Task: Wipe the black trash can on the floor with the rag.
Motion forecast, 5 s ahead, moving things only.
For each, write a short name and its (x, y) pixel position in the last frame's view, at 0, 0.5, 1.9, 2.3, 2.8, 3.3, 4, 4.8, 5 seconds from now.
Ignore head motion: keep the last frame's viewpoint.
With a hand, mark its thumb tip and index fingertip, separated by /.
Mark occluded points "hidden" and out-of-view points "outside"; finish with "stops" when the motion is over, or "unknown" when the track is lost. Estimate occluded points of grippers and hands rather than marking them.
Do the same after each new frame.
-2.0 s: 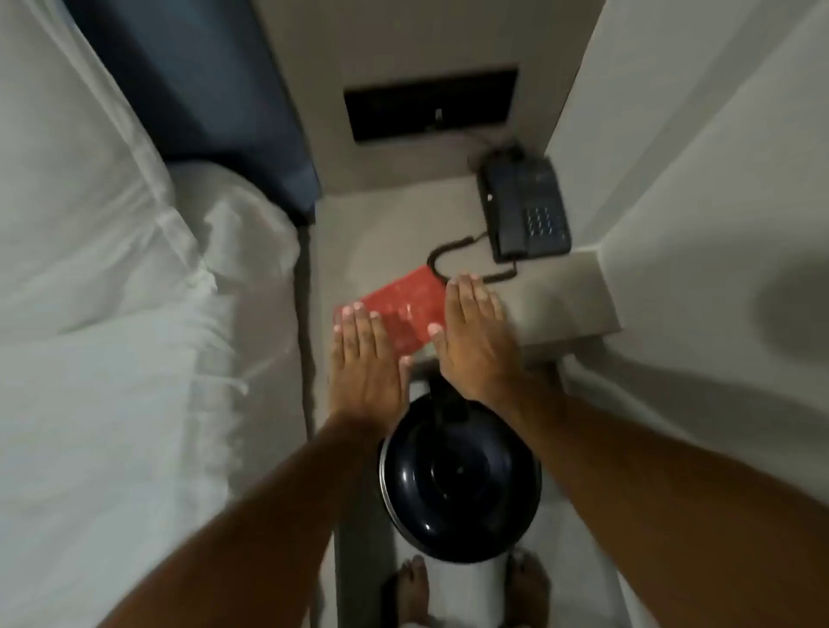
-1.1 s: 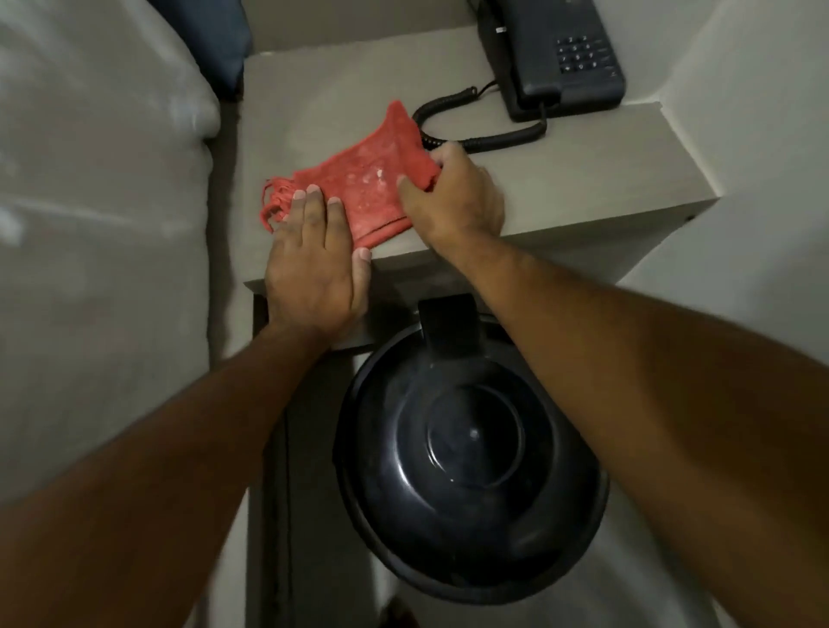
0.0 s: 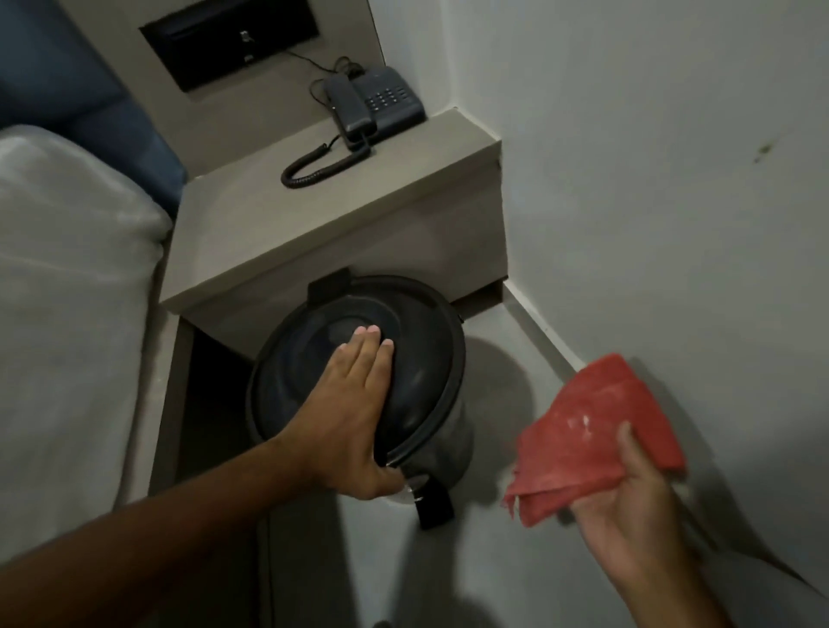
red rag: (593, 438) (532, 419) (511, 379) (525, 396) (485, 431) (437, 363) (453, 320) (443, 319) (403, 334)
black pedal trash can: (369, 388) (387, 429) (418, 431) (434, 434) (400, 411) (402, 400) (402, 379) (378, 376) (372, 386)
left hand: (410, 474)/(389, 337) (302, 470)/(298, 358) (330, 474)/(327, 344) (351, 480)/(346, 352) (332, 446)/(340, 337) (358, 468)/(342, 322) (386, 417)/(360, 280) (353, 452)/(310, 313) (351, 430)/(309, 300)
right hand: (622, 417)/(584, 406) (513, 408)/(504, 399) (503, 366)/(505, 381) (517, 403)/(514, 378) (431, 457)/(468, 398) (390, 362)/(421, 308) (419, 312)/(440, 282) (404, 290)/(413, 306) (364, 341)/(377, 300)

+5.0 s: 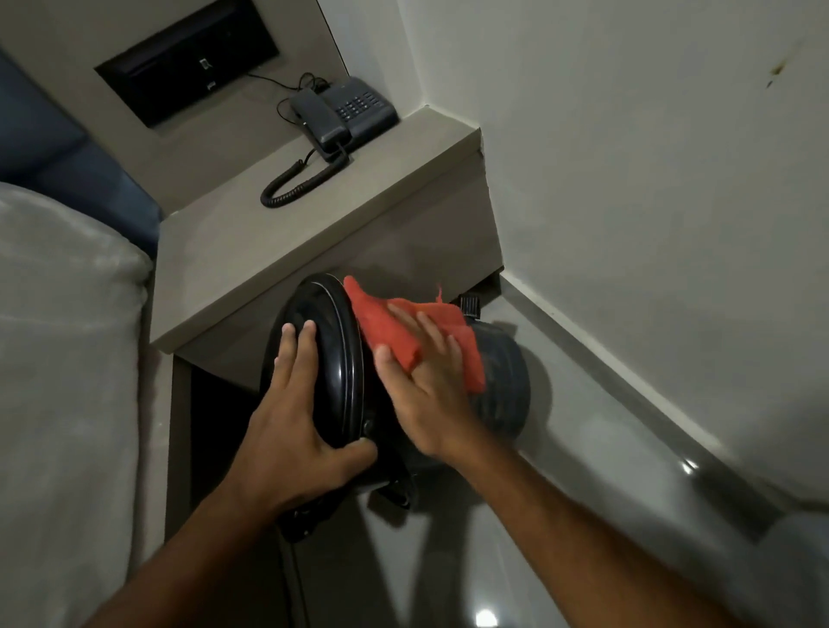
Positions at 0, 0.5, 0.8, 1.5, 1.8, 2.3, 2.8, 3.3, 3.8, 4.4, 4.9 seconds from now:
red rag: (414, 334) (431, 331) (475, 344) (467, 398) (498, 371) (470, 366) (466, 423) (472, 421) (490, 428) (488, 439) (498, 411)
black pedal trash can: (389, 395) (392, 380) (396, 380) (403, 378) (403, 375) (394, 370) (376, 410) (371, 411) (377, 379) (377, 385) (413, 366)
left hand: (377, 444)/(311, 312) (397, 414)/(330, 292) (416, 391)/(342, 279) (422, 378)/(345, 275) (424, 373)/(345, 274) (405, 471)/(349, 339) (375, 336)/(316, 286) (368, 327)/(316, 317) (366, 497)/(384, 319) (416, 468)/(395, 326) (404, 434)/(415, 316)
right hand: (376, 347)/(381, 304) (399, 346)/(404, 291) (458, 339)/(455, 311) (461, 405)/(465, 381) (495, 338)/(486, 338) (458, 342)/(471, 334) (437, 469)/(447, 407) (441, 448)/(449, 393) (472, 464)/(477, 409) (480, 474)/(482, 417) (474, 462)/(485, 402)

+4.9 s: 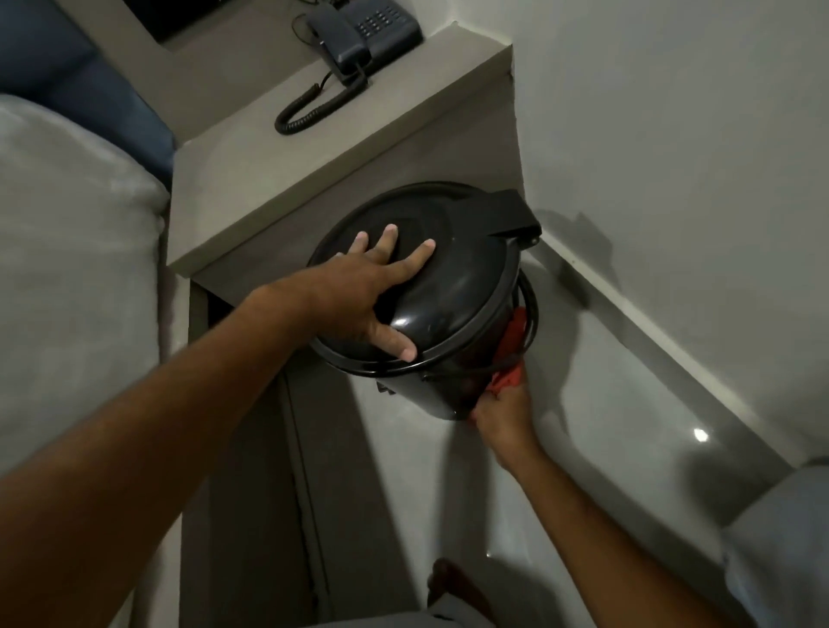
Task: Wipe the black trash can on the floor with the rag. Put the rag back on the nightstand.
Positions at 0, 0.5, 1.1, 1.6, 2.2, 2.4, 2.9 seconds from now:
red rag: (510, 352) (494, 376) (490, 348) (471, 393) (341, 46) (204, 8) (207, 132)
black pedal trash can: (427, 298) (395, 325) (394, 324) (390, 320) (404, 315) stops
left hand: (415, 356)/(433, 244) (474, 265)/(390, 276) (452, 295)/(377, 288) (461, 276)/(387, 283) (288, 150)/(347, 194) (143, 53)/(236, 71) (182, 157)/(161, 141)
right hand: (482, 399)/(497, 343) (466, 368)/(480, 327) (460, 344)/(470, 308) (458, 410)/(470, 326) outside outside (262, 104)/(254, 92)

